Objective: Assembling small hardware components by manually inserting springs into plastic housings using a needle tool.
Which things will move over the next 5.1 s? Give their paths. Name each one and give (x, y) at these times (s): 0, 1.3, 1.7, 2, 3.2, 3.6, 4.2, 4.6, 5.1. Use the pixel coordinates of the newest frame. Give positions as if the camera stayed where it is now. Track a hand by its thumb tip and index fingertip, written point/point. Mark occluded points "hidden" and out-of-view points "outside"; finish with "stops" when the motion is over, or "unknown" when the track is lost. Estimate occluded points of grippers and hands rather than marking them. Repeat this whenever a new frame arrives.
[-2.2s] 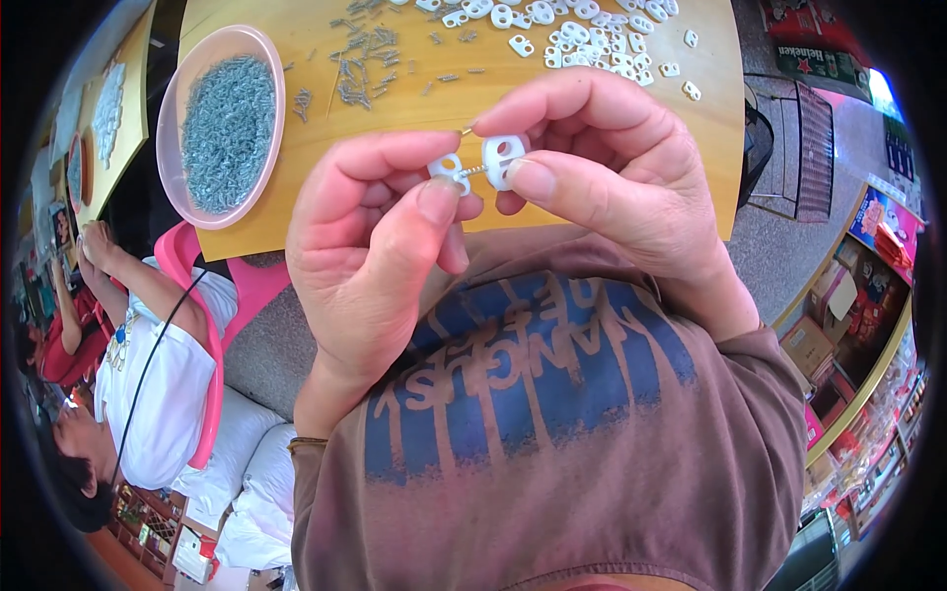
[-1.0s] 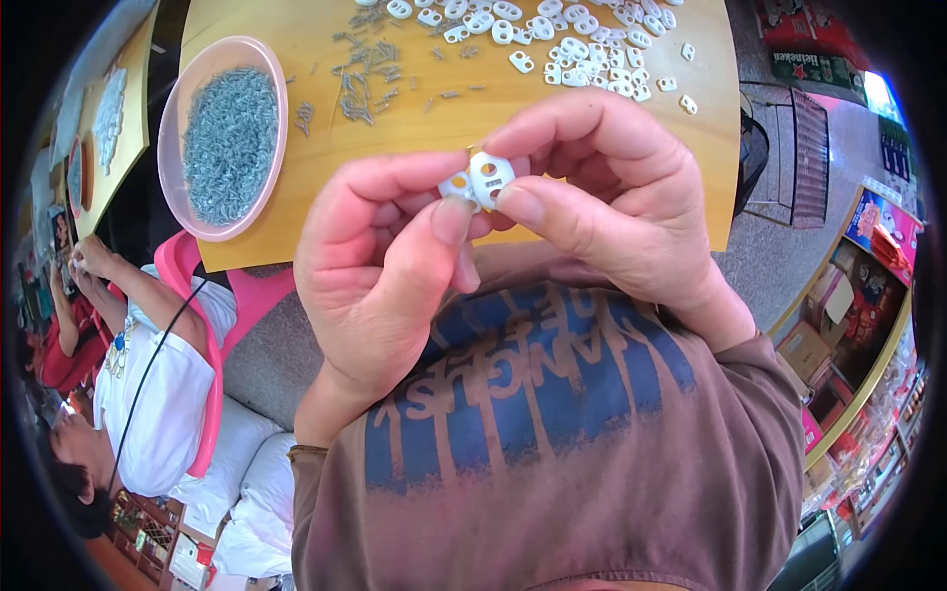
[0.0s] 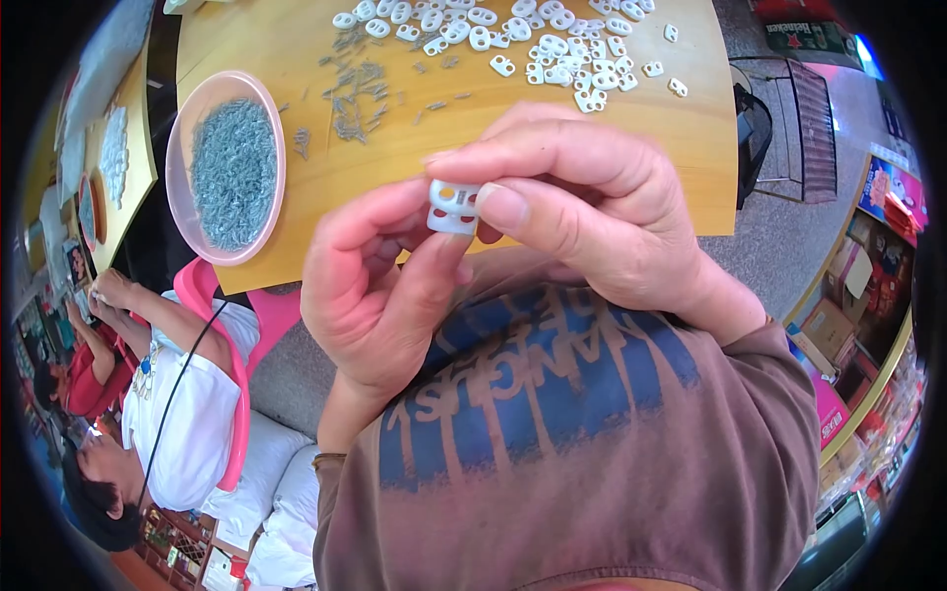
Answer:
white plastic cord-lock insert with fitted spring: (451, 220) (473, 245) (484, 259) (490, 270) (485, 283) (475, 284) (473, 289) (474, 285) (465, 272)
white oval two-hole plastic housing: (457, 197) (476, 215) (482, 228) (487, 241) (482, 257) (469, 260) (469, 266) (471, 264) (463, 258)
left hand: (450, 242)/(417, 184) (479, 274)/(436, 185) (481, 293)/(436, 205) (481, 293)/(436, 218) (481, 299)/(440, 254) (480, 307)/(433, 230) (478, 307)/(442, 244) (476, 302)/(447, 251) (466, 289)/(437, 246)
right hand: (502, 209)/(449, 178) (505, 286)/(465, 197) (511, 314)/(472, 218) (508, 318)/(477, 231) (495, 323)/(466, 245) (490, 327)/(458, 252) (501, 322)/(468, 254) (487, 301)/(465, 253) (468, 290)/(448, 234)

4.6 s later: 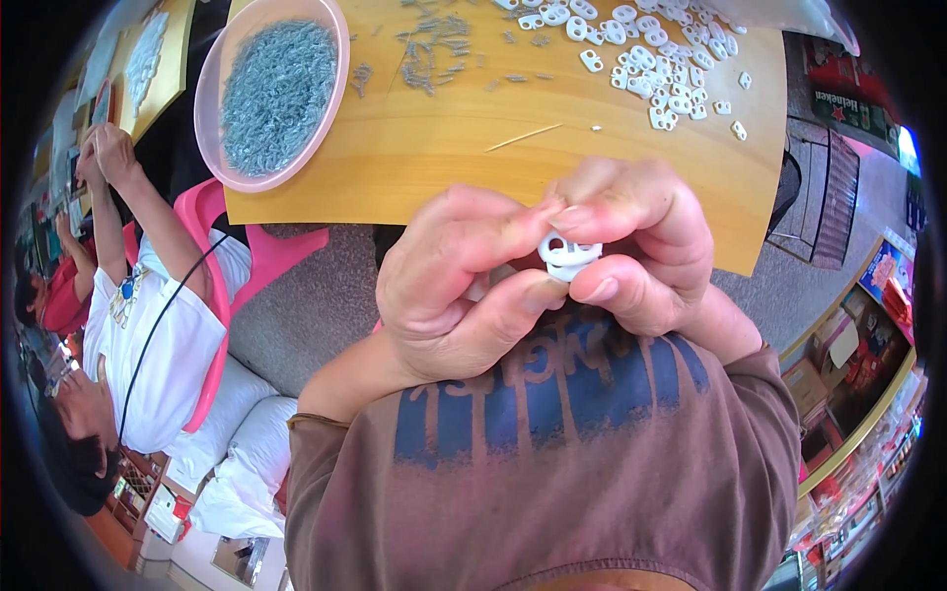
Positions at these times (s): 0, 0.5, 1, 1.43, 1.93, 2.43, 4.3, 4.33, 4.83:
white plastic cord-lock insert with fitted spring: (568, 269) (556, 253) (547, 250) (553, 251) (541, 241) (504, 170) (480, 118) (479, 122) hidden
white oval two-hole plastic housing: (570, 247) (557, 238) (548, 232) (553, 238) (545, 221) (504, 168) (482, 113) (481, 117) hidden
left hand: (550, 286)/(545, 226) (539, 271)/(530, 218) (532, 261)/(525, 196) (534, 268)/(533, 208) (526, 264)/(532, 189) (490, 193)/(493, 153) (466, 139)/(467, 86) (461, 134)/(462, 88) outside
right hand: (583, 288)/(582, 234) (559, 272)/(558, 209) (551, 283)/(545, 211) (560, 280)/(559, 225) (574, 261)/(552, 208) (559, 212)/(548, 163) (554, 157)/(550, 147) stops

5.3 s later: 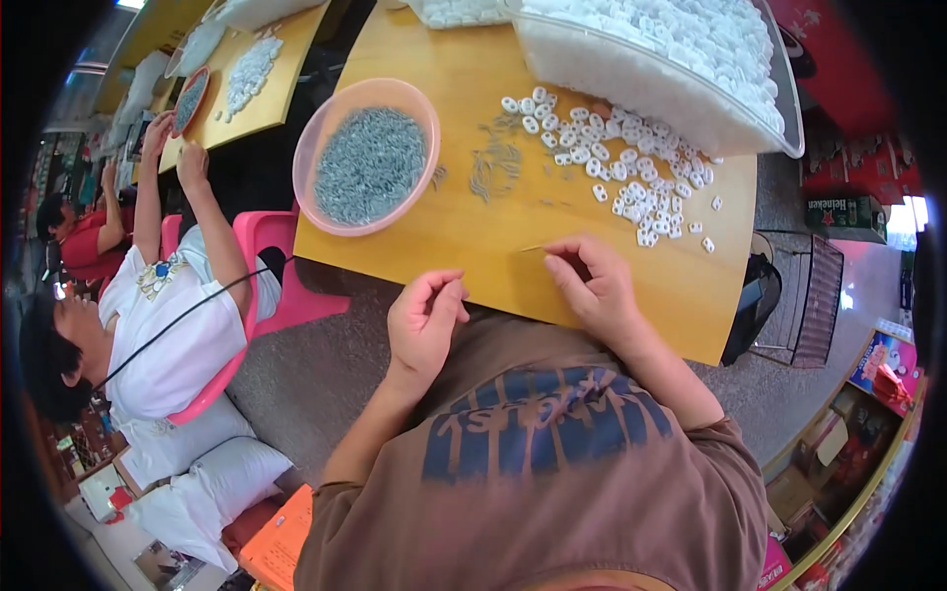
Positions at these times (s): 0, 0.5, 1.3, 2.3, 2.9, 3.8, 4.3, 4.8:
white flat two-hole plastic insert: (599, 192) (599, 192) (599, 192) (602, 195) (603, 207) (581, 275) (521, 269) (518, 271)
left hand: (457, 291)/(463, 279) (484, 339)/(489, 325) (480, 352)/(486, 339) (589, 206)/(593, 191) (600, 200)/(597, 202) (568, 270)/(574, 268) (515, 273)/(516, 265) (513, 274)/(516, 269)
right hand: (553, 262)/(553, 253) (548, 257)/(550, 245) (616, 238)/(616, 227) (599, 284)/(609, 272) (601, 273)/(611, 253) (582, 286)/(588, 267) (596, 235)/(592, 217) (578, 208)/(565, 193)

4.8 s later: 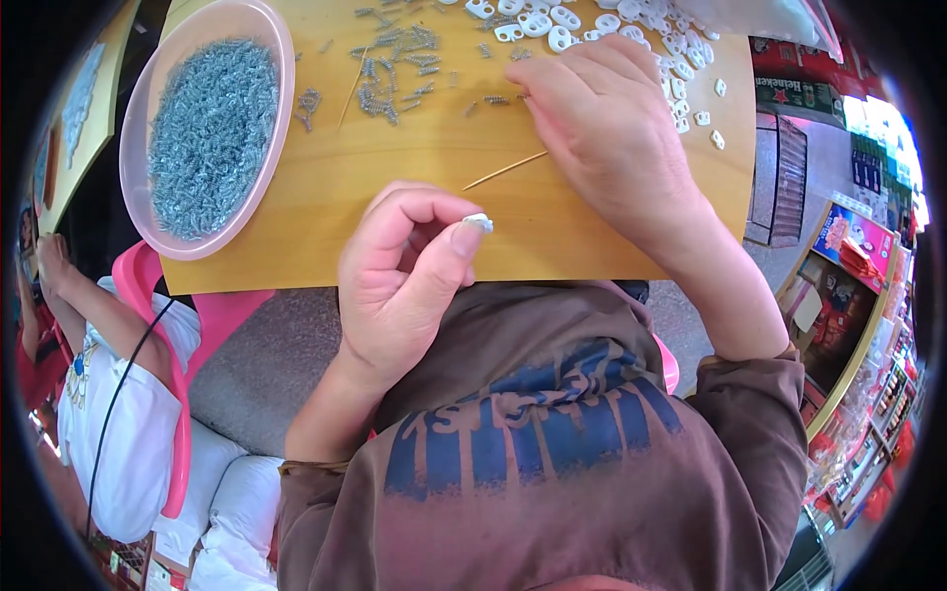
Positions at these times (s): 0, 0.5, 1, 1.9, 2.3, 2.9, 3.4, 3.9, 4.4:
white flat two-hole plastic insert: (478, 223) (490, 206) (580, 219) (549, 207) (544, 199) (549, 199) (553, 203) (556, 197) (563, 198)
small metal coil spring: (524, 96) (544, 170) (564, 220) (541, 209) (529, 201) (536, 199) (530, 199) (527, 194) (519, 199)
left hand: (471, 230)/(472, 219) (465, 202)/(472, 175) (537, 218)/(534, 180) (514, 217)/(504, 179) (496, 201)/(492, 168) (496, 200)/(493, 167) (495, 200)/(489, 166) (500, 194)/(491, 164) (504, 196)/(493, 166)
right hand: (549, 100)/(528, 79) (566, 173)/(563, 94) (579, 227)/(590, 140) (557, 212)/(551, 142) (554, 212)/(559, 138) (560, 204)/(555, 176) (552, 209)/(553, 190) (552, 193)/(550, 180) (543, 187)/(547, 181)

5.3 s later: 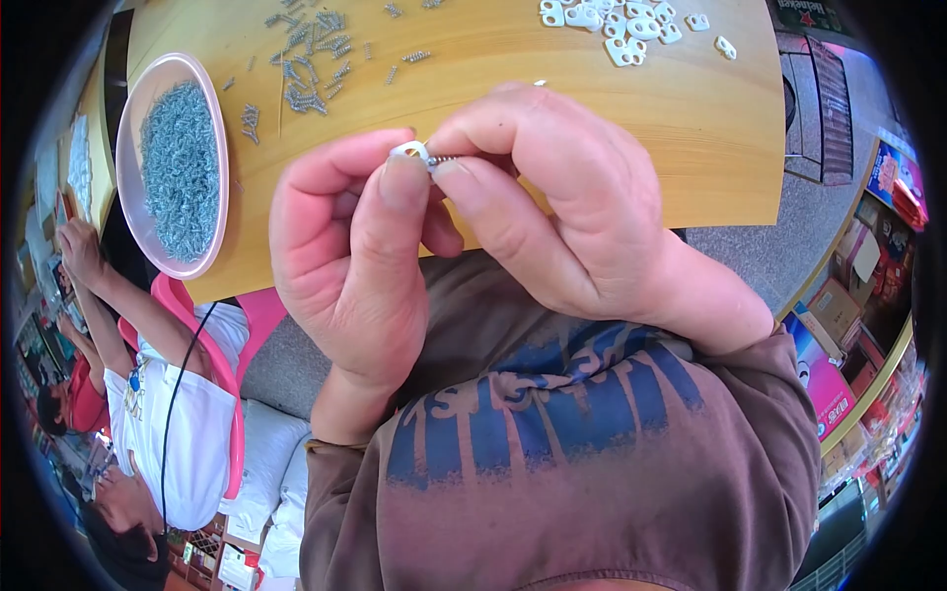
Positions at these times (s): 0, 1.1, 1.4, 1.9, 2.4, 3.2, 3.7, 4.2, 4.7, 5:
white flat two-hole plastic insert: (411, 158) (437, 173) (457, 174) (414, 164) (412, 165) (410, 178) (460, 213) (467, 196) (460, 186) (458, 187)
small metal coil spring: (441, 160) (457, 170) (447, 166) (434, 162) (431, 162) (429, 176) (492, 209) (496, 191) (488, 181) (487, 182)
white oval two-hole plastic housing: hidden hidden hidden hidden hidden (609, 103) (529, 166) (526, 177) (523, 167) (520, 169)
left hand: (394, 168)/(384, 135) (414, 200)/(424, 148) (432, 198)/(439, 152) (391, 172)/(397, 138) (394, 168)/(396, 140) (384, 182)/(390, 131) (439, 231)/(439, 149) (465, 213)/(445, 147) (460, 196)/(442, 143) (463, 204)/(438, 147)
right hand: (462, 172)/(444, 155) (487, 193)/(476, 159) (494, 170)/(493, 163) (507, 164)/(509, 132) (668, 53)/(667, 22) (665, 76)/(587, 63) (581, 147)/(501, 130) (569, 166)/(501, 134) (564, 161)/(509, 139) (558, 170)/(519, 150)

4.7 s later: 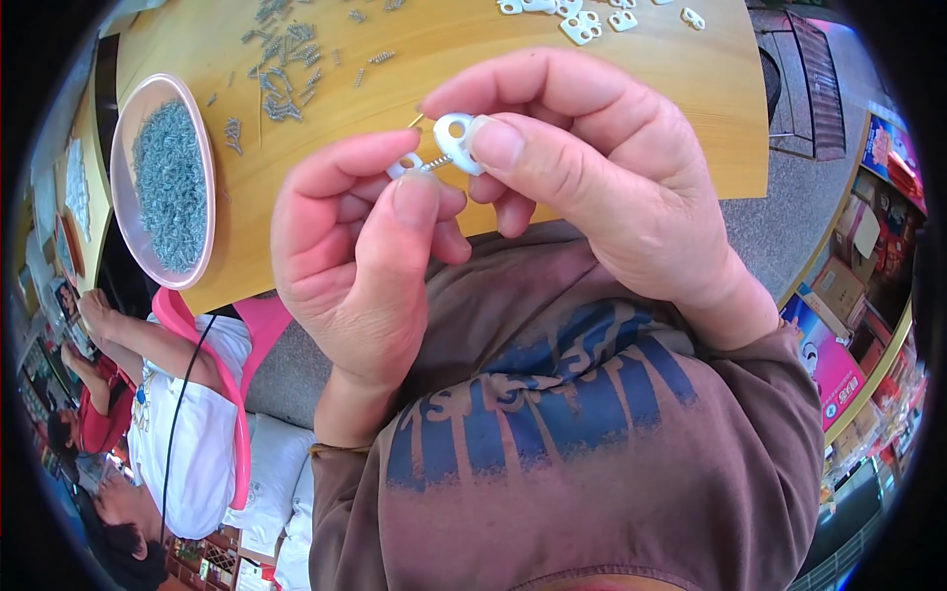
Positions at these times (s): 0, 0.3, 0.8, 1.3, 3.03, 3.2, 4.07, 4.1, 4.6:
white flat two-hole plastic insert: (410, 170) (409, 172) (418, 171) (428, 172) (449, 194) (452, 198) (468, 194) (471, 193) (484, 214)
white oval two-hole plastic housing: (460, 142) (459, 144) (464, 152) (460, 157) (462, 161) (464, 172) (478, 165) (481, 165) (488, 179)
left hand: (408, 178)/(392, 132) (412, 186)/(389, 137) (420, 189)/(402, 141) (434, 192)/(418, 147) (455, 230)/(429, 194) (444, 217)/(431, 201) (431, 214)/(434, 206) (439, 216)/(440, 200) (476, 243)/(436, 162)
right hand: (497, 129)/(448, 118) (495, 140)/(459, 128) (486, 145)/(459, 133) (492, 148)/(456, 143) (493, 187)/(462, 129) (488, 196)/(460, 145) (495, 218)/(471, 142) (499, 217)/(473, 141) (532, 220)/(482, 153)

